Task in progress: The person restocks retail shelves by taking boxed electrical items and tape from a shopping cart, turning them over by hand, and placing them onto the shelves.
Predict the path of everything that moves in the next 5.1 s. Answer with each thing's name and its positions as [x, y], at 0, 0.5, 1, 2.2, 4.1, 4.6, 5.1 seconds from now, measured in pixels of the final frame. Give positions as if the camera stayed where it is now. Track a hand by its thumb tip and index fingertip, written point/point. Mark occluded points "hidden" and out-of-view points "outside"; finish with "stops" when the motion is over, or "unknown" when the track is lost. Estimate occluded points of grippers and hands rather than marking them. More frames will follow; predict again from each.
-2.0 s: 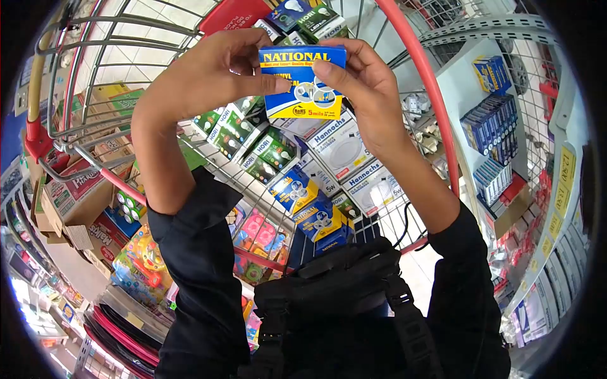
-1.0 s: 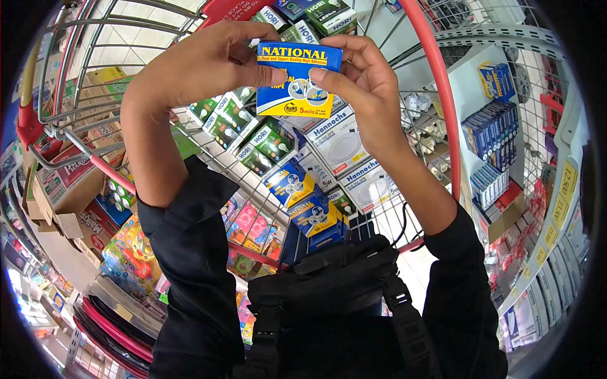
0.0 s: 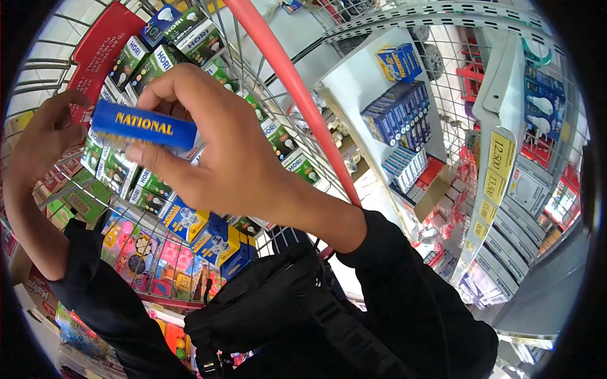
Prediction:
blue and yellow National tape box: [145, 128] [386, 58] [398, 69] [392, 67] stops
blue and yellow National tape box: hidden hidden hidden hidden hidden [152, 93] [146, 103]
left hand: [81, 131]/[85, 107] [83, 107]/[77, 111] [89, 100]/[82, 104] [95, 99]/[88, 104] unknown
right hand: [143, 156]/[154, 115] [396, 80]/[422, 68] [393, 76]/[407, 70] [390, 70]/[405, 61] unknown

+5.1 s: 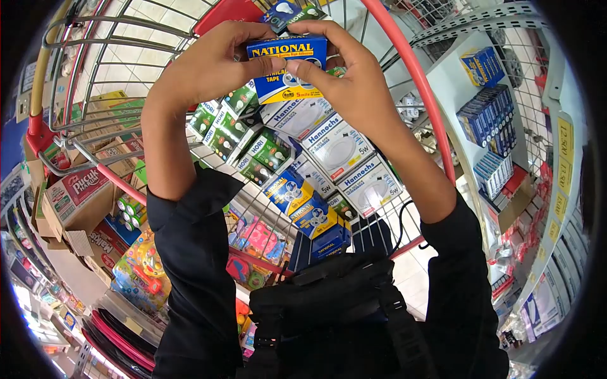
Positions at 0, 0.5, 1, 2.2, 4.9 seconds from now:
blue and yellow National tape box: [287, 69] [285, 77] [277, 85] [479, 75] [475, 72]
left hand: [276, 66]/[270, 43] [276, 75]/[268, 55] [265, 86]/[260, 58] [202, 72]/[206, 61] [261, 61]/[250, 67]
right hand: [294, 68]/[300, 31] [291, 75]/[295, 46] [285, 85]/[293, 57] [479, 81]/[488, 74] [284, 205]/[288, 188]

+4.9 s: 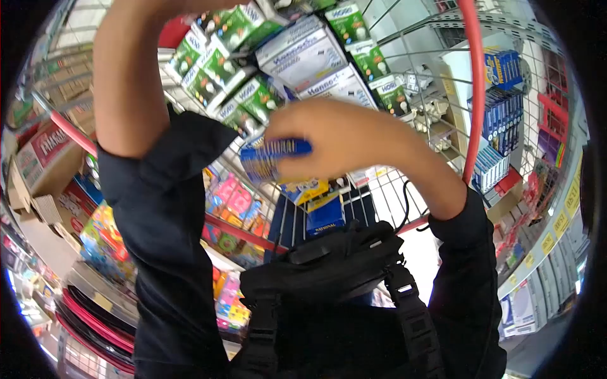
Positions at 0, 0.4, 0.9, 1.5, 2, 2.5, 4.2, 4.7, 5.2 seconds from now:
blue and yellow National tape box: [275, 158] outside outside outside [319, 2] outside [493, 72] [479, 68] hidden
right hand: [280, 167]/[284, 144] outside outside outside outside unknown

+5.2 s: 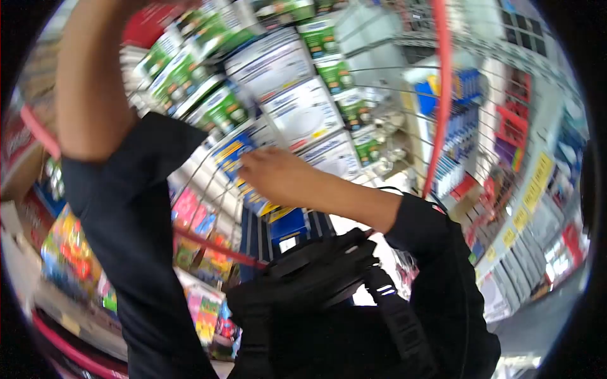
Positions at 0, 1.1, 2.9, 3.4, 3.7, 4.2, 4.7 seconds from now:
blue and yellow National tape box: [237, 155] [440, 94] [451, 87] hidden hidden hidden hidden
blue and yellow National tape box: [261, 196] [261, 196] [261, 196] [273, 167] [284, 139] [317, 68] [359, 77]
right hand: [256, 185]/[248, 176] [434, 97]/[444, 88] [297, 167]/[294, 148] unknown

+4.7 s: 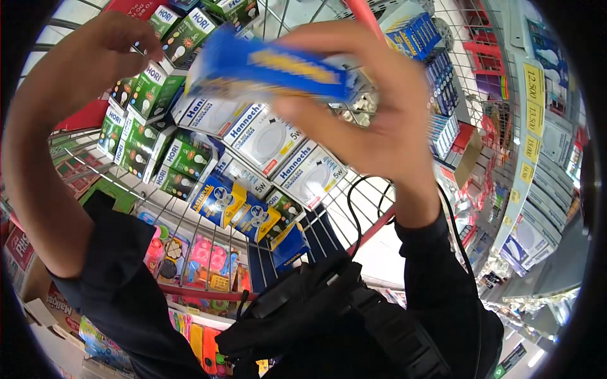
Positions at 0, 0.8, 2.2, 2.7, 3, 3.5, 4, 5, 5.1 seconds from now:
blue and yellow National tape box: [270, 74] [401, 46] [344, 43] hidden hidden hidden hidden hidden hidden
blue and yellow National tape box: [218, 199] [218, 199] [218, 199] [215, 203] [205, 174] [182, 79] [199, 70] [189, 61] [191, 57]
left hand: [135, 67]/[144, 55] [117, 60]/[113, 56] [135, 51]/[115, 56] [135, 52]/[114, 57] unknown
right hand: [286, 107]/[286, 39] [402, 54]/[412, 44] [245, 173]/[230, 132] [237, 207]/[213, 176] unknown

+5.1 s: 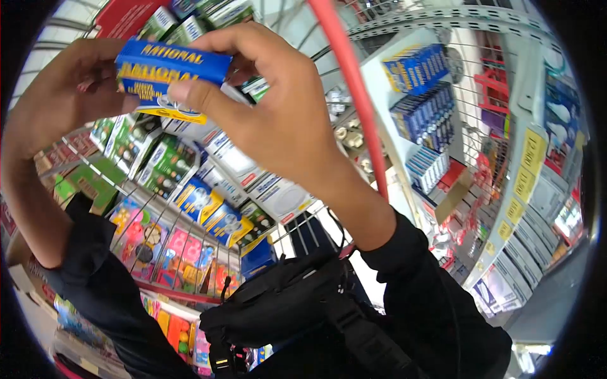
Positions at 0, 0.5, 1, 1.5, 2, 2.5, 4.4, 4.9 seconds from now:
blue and yellow National tape box: [173, 81] [441, 76] [404, 80] [401, 82] [403, 84] [402, 84] [359, 95] [359, 95]
blue and yellow National tape box: [228, 226] [228, 226] [228, 226] [228, 226] [228, 226] [228, 226] [241, 188] [197, 110]
left hand: [116, 106]/[118, 66] [103, 89]/[103, 70] [110, 85]/[110, 64] [115, 85]/[112, 68] [116, 85]/[112, 70] [117, 84]/[114, 68] [126, 141]/[128, 83] [146, 129]/[146, 96]
right hand: [188, 96]/[204, 58] [448, 94]/[462, 83] [404, 92]/[417, 82] [399, 92]/[416, 78] [404, 94]/[417, 80] [401, 94]/[422, 82] [231, 191]/[220, 174] [196, 95]/[200, 90]

